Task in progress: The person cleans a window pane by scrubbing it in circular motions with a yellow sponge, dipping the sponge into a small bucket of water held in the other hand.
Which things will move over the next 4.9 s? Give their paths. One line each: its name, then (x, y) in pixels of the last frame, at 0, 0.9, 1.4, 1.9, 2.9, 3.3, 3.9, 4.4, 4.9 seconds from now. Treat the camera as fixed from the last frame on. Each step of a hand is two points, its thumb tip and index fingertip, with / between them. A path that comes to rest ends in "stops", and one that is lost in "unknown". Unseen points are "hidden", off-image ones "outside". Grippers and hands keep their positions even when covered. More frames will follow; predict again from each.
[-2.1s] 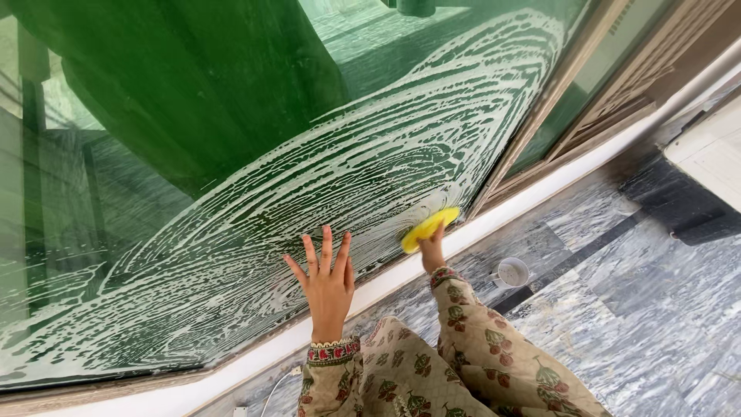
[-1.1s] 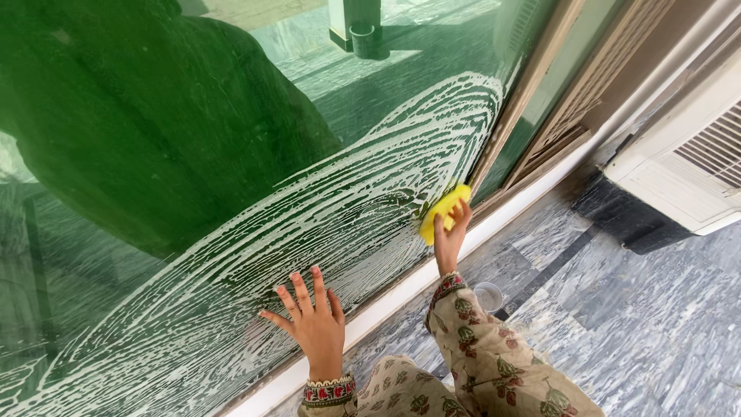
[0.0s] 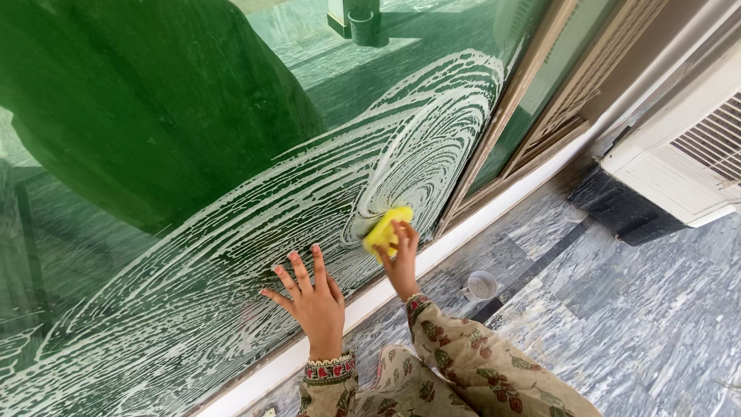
yellow sponge: (388, 231) (404, 172) (399, 214) (375, 231) (463, 119) (435, 204) (337, 189) (87, 318) (149, 263)
left hand: (326, 271)/(317, 246) (324, 278)/(309, 255) (315, 276)/(295, 253) (340, 268)/(317, 243) (353, 268)/(329, 243) (353, 271)/(331, 244) (323, 296)/(300, 270) (176, 374)/(110, 369) (201, 364)/(147, 357)
right hand: (375, 245)/(392, 219) (392, 196)/(413, 165) (389, 222)/(411, 200) (367, 242)/(381, 216) (451, 146)/(472, 113) (424, 209)/(450, 187) (323, 212)/(342, 169) (89, 356)/(57, 316) (160, 291)/(131, 255)

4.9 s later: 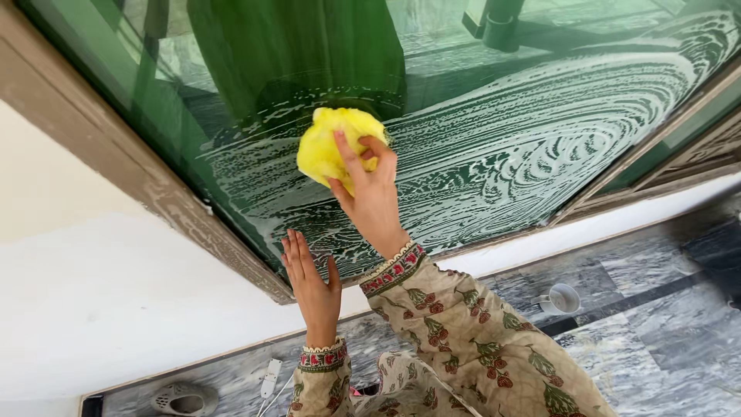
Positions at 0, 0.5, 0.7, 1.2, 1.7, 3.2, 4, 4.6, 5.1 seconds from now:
yellow sponge: (340, 148) (627, 124) (653, 132) (389, 202) (288, 227) (305, 234) (530, 154) (590, 171) (356, 233)
left hand: (329, 255)/(297, 232) (416, 234)/(399, 206) (430, 234)/(415, 208) (344, 251)/(328, 229) (272, 271)/(253, 245) (273, 286)/(258, 267) (361, 237)/(358, 217) (403, 224)/(407, 207) (337, 272)/(335, 250)
right hand: (333, 178)/(339, 134) (596, 140)/(661, 106) (626, 143)/(688, 113) (376, 218)/(396, 187) (295, 248)/(280, 223) (308, 259)/(303, 230) (503, 178)/(553, 141) (568, 185)/(614, 156) (351, 257)/(359, 225)

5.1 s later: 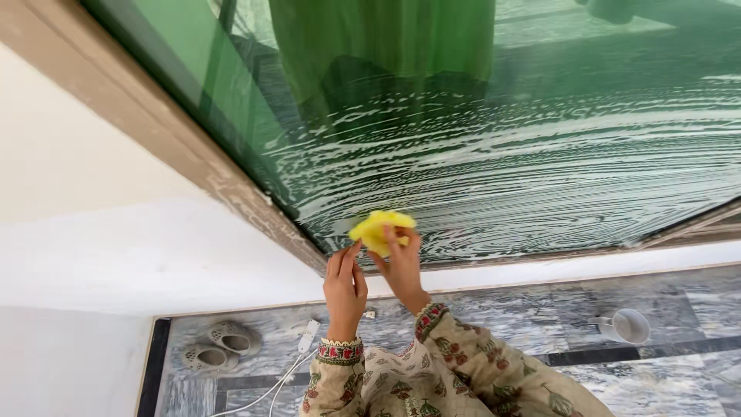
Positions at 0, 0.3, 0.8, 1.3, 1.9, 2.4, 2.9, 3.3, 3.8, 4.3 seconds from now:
yellow sponge: (382, 229) (339, 232) (512, 215) (556, 179) (465, 223) (357, 233) (447, 182) (389, 219) (498, 232) (661, 200)
left hand: (355, 266)/(357, 244) (352, 259)/(342, 236) (494, 247)/(518, 223) (539, 215)/(564, 194) (433, 243)/(470, 230) (390, 247)/(374, 230) (416, 216)/(447, 201) (374, 262)/(354, 243) (400, 248)/(393, 225) (448, 236)/(447, 214)
right hand: (373, 252)/(386, 222) (351, 269)/(346, 237) (514, 264)/(525, 241) (540, 263)/(556, 243) (494, 266)/(506, 251) (496, 275)/(505, 264) (436, 259)/(450, 235) (378, 258)/(371, 229) (467, 241)/(501, 220) (619, 203)/(673, 189)

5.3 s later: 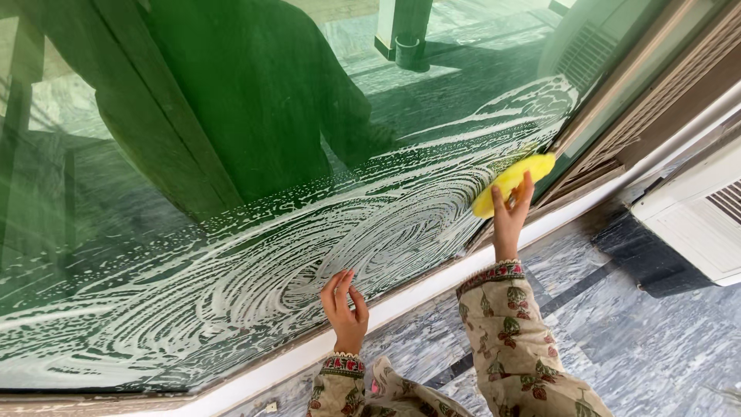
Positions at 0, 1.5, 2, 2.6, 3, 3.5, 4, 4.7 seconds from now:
yellow sponge: (513, 184) (355, 282) (247, 323) (142, 345) (131, 346) (280, 329) (360, 245) (422, 208)
left hand: (351, 286)/(350, 272) (265, 352)/(262, 339) (204, 394)/(197, 381) outside/(116, 416) outside (175, 396)/(165, 380) (198, 386)/(191, 371) (254, 372)/(251, 354)
right hand: (494, 188)/(525, 171) (341, 295)/(360, 272) (242, 343)/(240, 322) (128, 378)/(110, 354) (122, 384)/(103, 358) (266, 344)/(280, 319) (339, 259)/(374, 230) (402, 217)/(437, 191)

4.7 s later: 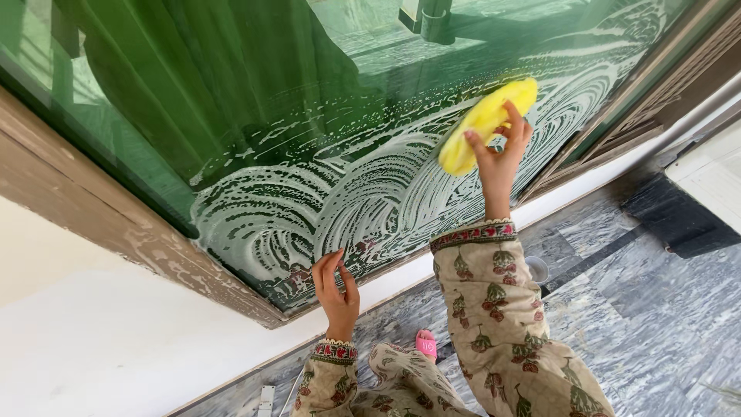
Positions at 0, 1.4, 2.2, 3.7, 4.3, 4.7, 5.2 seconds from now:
yellow sponge: (489, 125) (505, 182) (421, 171) (501, 164) (387, 238) (484, 183) (498, 177)
left hand: (341, 267)/(340, 250) (401, 229)/(402, 213) (392, 226)/(391, 211) (394, 225)/(395, 211) (421, 224)/(423, 210) (433, 238)/(435, 222) (455, 219)/(451, 200)
right hand: (468, 136)/(504, 107) (493, 180)/(519, 164) (417, 193)/(427, 158) (494, 178)/(518, 149) (400, 237)/(397, 232) (490, 182)/(501, 181) (494, 180)/(511, 177)

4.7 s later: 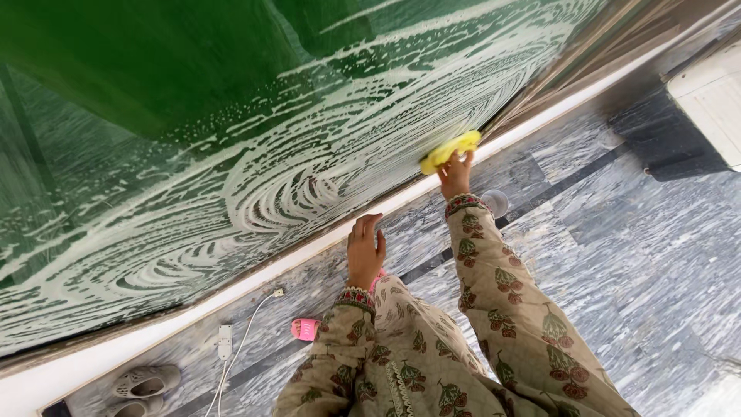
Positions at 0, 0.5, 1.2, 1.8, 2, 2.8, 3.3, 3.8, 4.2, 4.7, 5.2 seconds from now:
yellow sponge: (449, 151) (466, 142) (393, 198) (266, 247) (346, 200) (295, 198) (231, 212) (144, 230) (186, 298) outside (183, 304)
left hand: (379, 232)/(380, 215) (408, 203)/(403, 182) (385, 217)/(380, 205) (245, 277)/(241, 263) (213, 296)/(209, 278) (171, 316)/(166, 296) (135, 333)/(127, 311) (90, 365)/(82, 347) (73, 395)/(63, 379) (39, 385)/(25, 368) (32, 409)/(19, 394)
right hand: (455, 151)/(469, 148) (461, 147)/(482, 141) (390, 199)/(408, 190) (264, 249)/(282, 235) (340, 199)/(361, 188) (280, 209)/(311, 192) (217, 231)/(232, 204) (150, 254)/(123, 235) (185, 313)/(180, 297) outside (173, 320)/(171, 296)

